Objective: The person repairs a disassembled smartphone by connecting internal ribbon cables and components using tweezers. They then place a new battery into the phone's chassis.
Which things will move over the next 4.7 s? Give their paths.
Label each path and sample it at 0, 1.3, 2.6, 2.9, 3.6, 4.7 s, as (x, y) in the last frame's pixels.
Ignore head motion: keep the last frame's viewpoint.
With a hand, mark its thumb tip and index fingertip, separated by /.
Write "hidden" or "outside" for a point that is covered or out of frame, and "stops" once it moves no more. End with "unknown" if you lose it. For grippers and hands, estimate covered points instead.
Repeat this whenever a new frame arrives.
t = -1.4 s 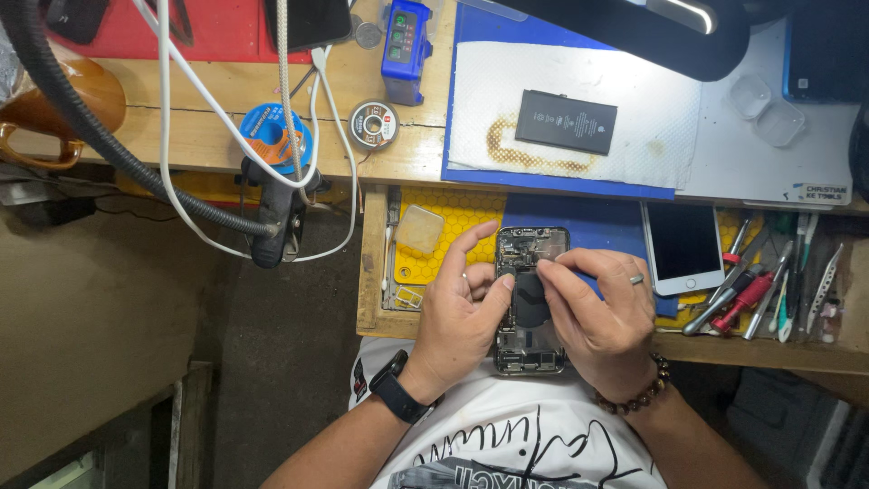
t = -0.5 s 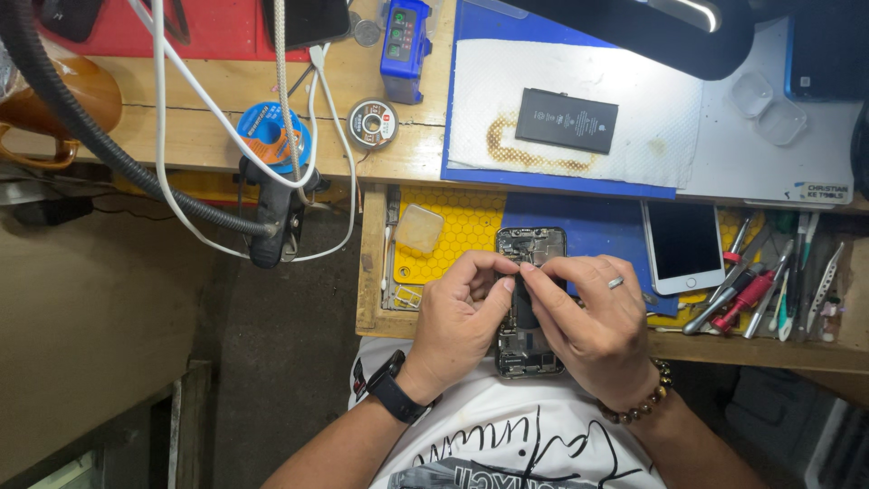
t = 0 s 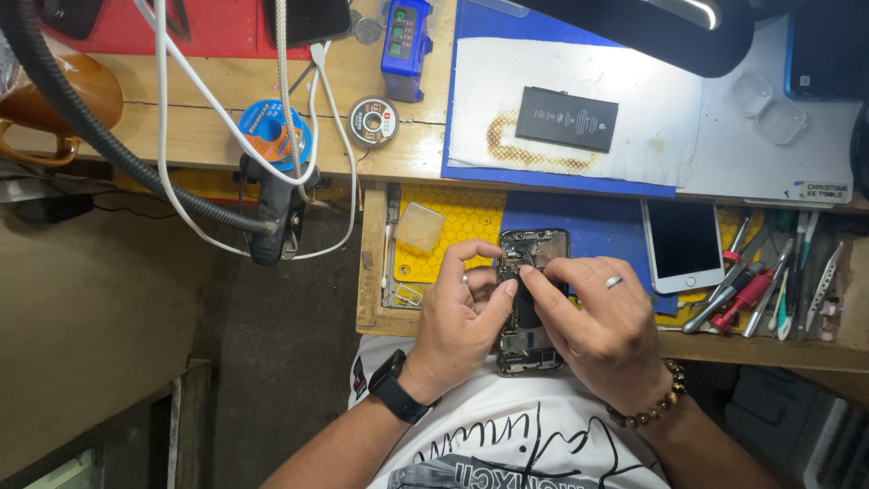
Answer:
left hand: (512, 286)/(498, 246) (516, 292)/(517, 251) stops
right hand: (538, 296)/(528, 272) (539, 297)/(535, 281) (530, 290)/(531, 276) (536, 289)/(535, 274) (538, 286)/(556, 267) (549, 278)/(558, 237)

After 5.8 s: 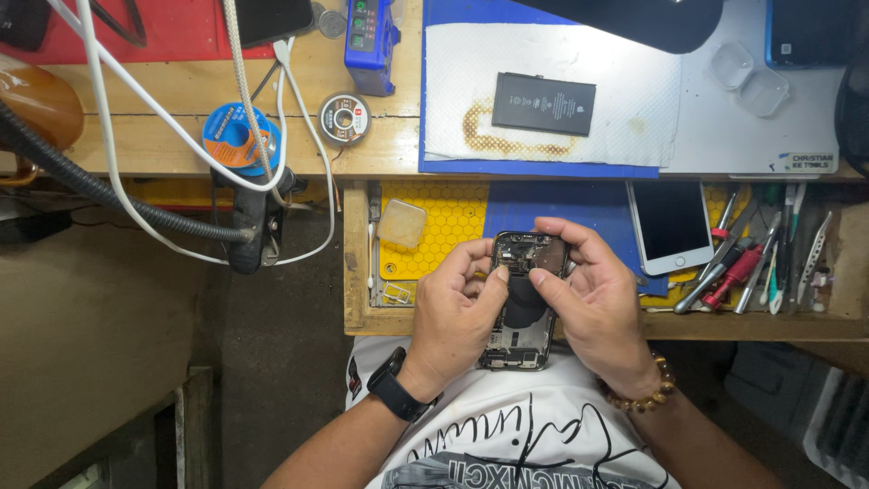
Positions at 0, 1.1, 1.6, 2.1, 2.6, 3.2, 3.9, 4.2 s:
right hand: (535, 275)/(538, 224) (530, 274)/(532, 260) (532, 269)/(542, 255) (532, 266)/(546, 252) (531, 267)/(542, 251) (531, 269)/(548, 253) (531, 271)/(547, 253) (531, 271)/(554, 258)

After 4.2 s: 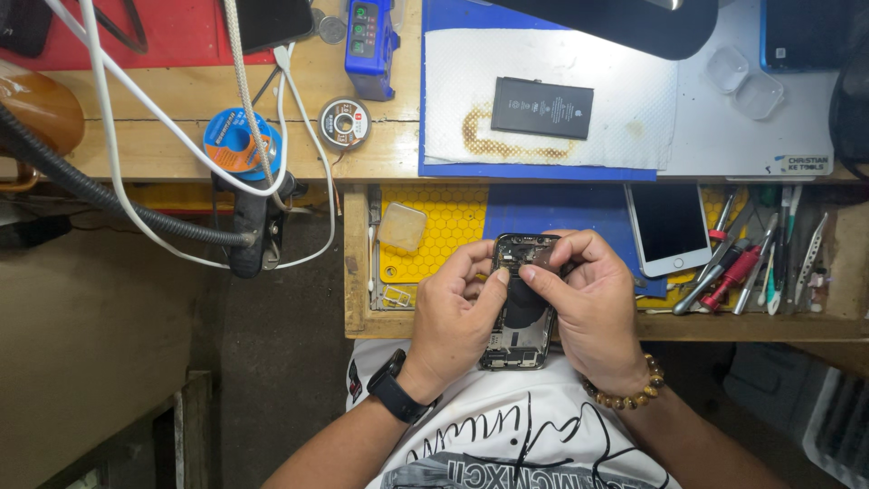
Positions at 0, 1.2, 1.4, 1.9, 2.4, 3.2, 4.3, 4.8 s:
left hand: (504, 273)/(504, 248) (506, 269)/(508, 247) (508, 271)/(507, 246) (505, 270)/(507, 250) (507, 270)/(507, 250) (517, 265)/(514, 252) stops
right hand: (529, 271)/(552, 258) (529, 272)/(568, 243) (527, 270)/(566, 241) (522, 271)/(561, 242) (532, 261)/(558, 239) (540, 256)/(562, 243) (541, 254)/(556, 242) (533, 268)/(545, 243)

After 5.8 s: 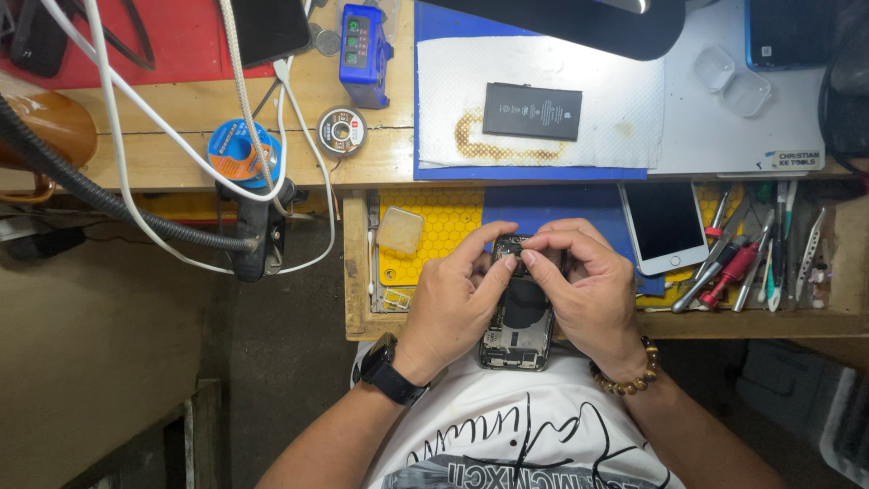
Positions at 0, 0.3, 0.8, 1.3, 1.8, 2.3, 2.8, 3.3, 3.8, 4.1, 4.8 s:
disassembled smartphone chassis: (521, 302) (521, 302) (520, 300) (517, 303) (516, 304) (514, 308) (516, 310) (513, 313) stops
left hand: (512, 262)/(510, 227) (510, 258)/(511, 230) (507, 252)/(509, 231) (504, 253)/(506, 232) (502, 254)/(506, 234) (501, 262)/(506, 232) (505, 280)/(506, 231) stops
right hand: (527, 256)/(528, 246) (527, 259)/(526, 244) (530, 278)/(527, 262) (532, 281)/(521, 255) (529, 291)/(515, 262) (536, 296)/(516, 265) (535, 285)/(521, 266) (537, 297)/(519, 267) (532, 304)/(519, 272) (531, 296)/(520, 273) (536, 303)/(521, 279)

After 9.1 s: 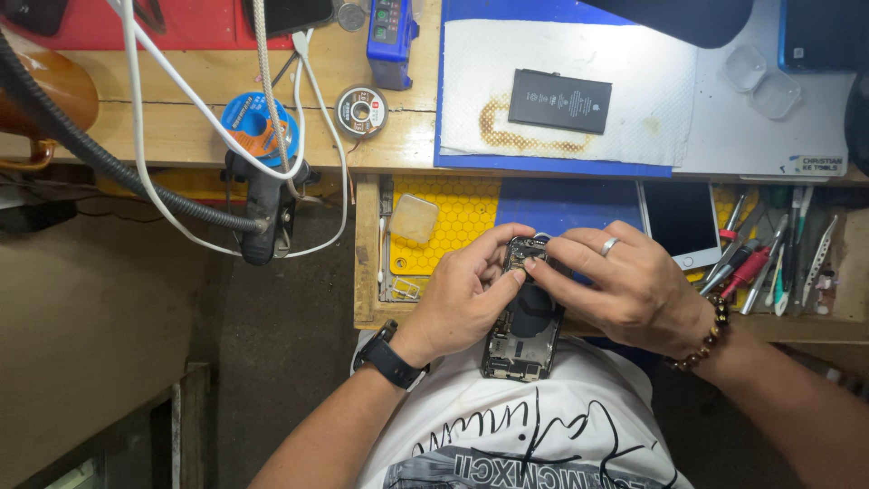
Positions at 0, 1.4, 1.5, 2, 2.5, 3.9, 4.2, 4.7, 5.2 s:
right hand: (559, 288)/(533, 264) (556, 292)/(531, 268) (557, 291)/(531, 269) (555, 290)/(530, 269) (554, 292)/(530, 273) (542, 294)/(531, 275) (537, 288)/(540, 265) (537, 291)/(530, 265) (549, 296)/(528, 267)

